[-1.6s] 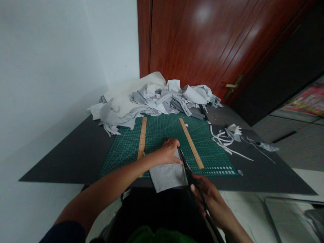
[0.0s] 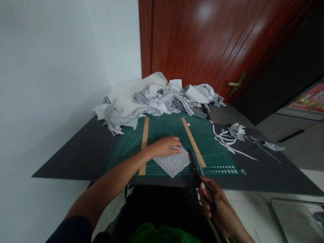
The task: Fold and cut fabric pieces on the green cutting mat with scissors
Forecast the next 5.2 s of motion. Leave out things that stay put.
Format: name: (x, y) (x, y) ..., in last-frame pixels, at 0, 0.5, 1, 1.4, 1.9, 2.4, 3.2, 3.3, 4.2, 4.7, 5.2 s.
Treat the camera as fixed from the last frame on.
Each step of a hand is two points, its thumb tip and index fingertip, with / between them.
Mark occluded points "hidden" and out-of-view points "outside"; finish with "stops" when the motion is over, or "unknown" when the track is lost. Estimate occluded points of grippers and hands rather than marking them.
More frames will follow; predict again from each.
black tailor's scissors: (200, 180) (197, 174) (196, 169) (198, 170) (199, 171) (199, 171) (186, 215) (186, 215) (196, 194) (192, 179) (191, 179)
gray rectangular fabric piece: (172, 159) (177, 154) (177, 153) (178, 158) (179, 161) (179, 161) (179, 161) (179, 161) (179, 159) (172, 151) (170, 153)
left hand: (182, 153)/(180, 151) (181, 167)/(185, 158) (184, 173)/(189, 151) (178, 190)/(175, 159) (164, 189)/(164, 170) (162, 193)/(164, 177) (162, 196)/(165, 179) (162, 196)/(165, 180) (175, 191)/(170, 179) (175, 161)/(179, 164) (181, 175)/(185, 180)
right hand: (202, 183)/(199, 179) (202, 179)/(198, 175) (202, 170)/(196, 169) (204, 173)/(198, 170) (205, 175)/(201, 172) (204, 176)/(201, 174) (195, 229)/(187, 213) (196, 234)/(188, 217) (208, 201)/(199, 199) (199, 181)/(193, 178) (195, 183)/(191, 178)

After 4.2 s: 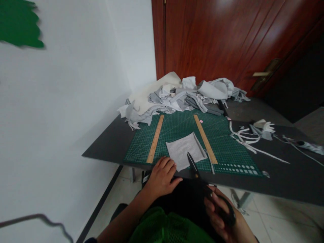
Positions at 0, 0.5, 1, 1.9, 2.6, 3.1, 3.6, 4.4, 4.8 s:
black tailor's scissors: (201, 185) (199, 171) (198, 170) (206, 178) (195, 190) (196, 183) (197, 177) (201, 179) (204, 182)
gray rectangular fabric piece: (185, 151) (180, 143) (177, 144) (171, 145) (169, 145) (175, 138) (175, 143) (177, 145) (178, 145)
left hand: (182, 180)/(178, 169) (183, 153)/(187, 156) (188, 166)/(192, 171) (189, 159)/(179, 151) (185, 153)/(179, 148) (188, 148)/(183, 143) (193, 141)/(185, 137) (194, 148)/(190, 139) (196, 150)/(194, 150)
right hand: (212, 191)/(205, 190) (205, 172)/(201, 171) (201, 174)/(198, 171) (212, 190)/(208, 180) (204, 211)/(198, 197) unknown

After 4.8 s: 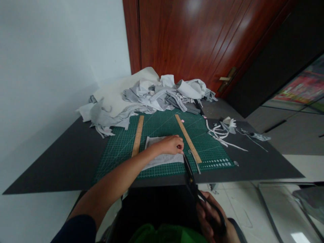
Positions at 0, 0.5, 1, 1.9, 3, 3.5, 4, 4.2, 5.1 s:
black tailor's scissors: (193, 188) (196, 190) (200, 197) (197, 196) (198, 196) (196, 189) (194, 187) stops
left hand: (182, 153)/(180, 154) (180, 159)/(184, 158) (181, 160)/(184, 158) (181, 161)/(185, 159) (181, 161)/(185, 159) (180, 161)/(187, 157) (180, 161)/(184, 151) (180, 161)/(184, 154) (181, 161)/(182, 155)
right hand: (205, 203)/(198, 198) (209, 212)/(202, 204) (210, 215)/(206, 208) (203, 209)/(199, 204) (205, 211)/(199, 204) (203, 202)/(200, 198) (201, 200)/(197, 194) (200, 199)/(196, 193) (200, 200)/(198, 195)

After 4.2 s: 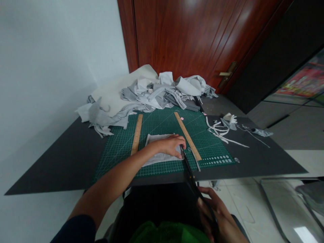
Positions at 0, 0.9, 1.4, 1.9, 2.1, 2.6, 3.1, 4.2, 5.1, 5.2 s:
left hand: (180, 159)/(183, 151) (180, 159)/(182, 153) (180, 159)/(182, 153) (181, 160)/(183, 153) (180, 159)/(183, 153) (180, 159)/(183, 148) (180, 161)/(181, 150) (180, 161)/(182, 149) (180, 160)/(179, 146) (180, 159)/(179, 146)
right hand: (199, 196)/(196, 190) (199, 197)/(198, 192) (199, 198)/(197, 193) (201, 195)/(198, 192) (199, 192)/(197, 188) (197, 190)/(194, 185) (197, 193)/(195, 184) (195, 186)/(194, 182) stops

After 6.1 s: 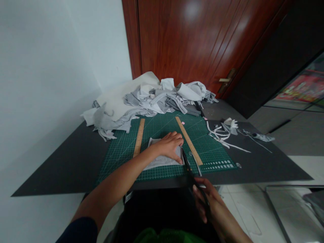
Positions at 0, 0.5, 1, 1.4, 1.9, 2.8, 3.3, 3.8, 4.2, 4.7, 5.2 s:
gray rectangular fabric piece: (164, 153) (164, 154) (164, 153) (164, 153) (163, 155) (164, 164) stops
left hand: (182, 164)/(180, 147) (182, 164)/(179, 149) (181, 164)/(180, 149) (181, 164)/(180, 149) (182, 169)/(180, 151) (178, 164)/(179, 150) stops
right hand: (194, 184)/(194, 181) (194, 185)/(193, 182) (192, 185)/(192, 182) (193, 185)/(192, 183) (199, 187)/(198, 184) (202, 191)/(200, 188) (201, 193)/(201, 188) (197, 185)/(197, 181) (198, 187)/(198, 183) (199, 184)/(197, 181) (200, 187)/(199, 183)

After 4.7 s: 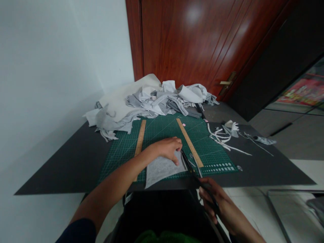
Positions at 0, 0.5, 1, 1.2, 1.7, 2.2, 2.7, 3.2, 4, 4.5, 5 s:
right hand: (199, 186)/(198, 183) (200, 189)/(200, 186) (201, 187)/(199, 183) (200, 188)/(199, 183) (200, 189)/(198, 183) (199, 188)/(199, 183) (198, 183)/(197, 180) (199, 184)/(198, 180) (197, 184)/(197, 181) (195, 183)/(195, 180) (193, 189)/(196, 180)

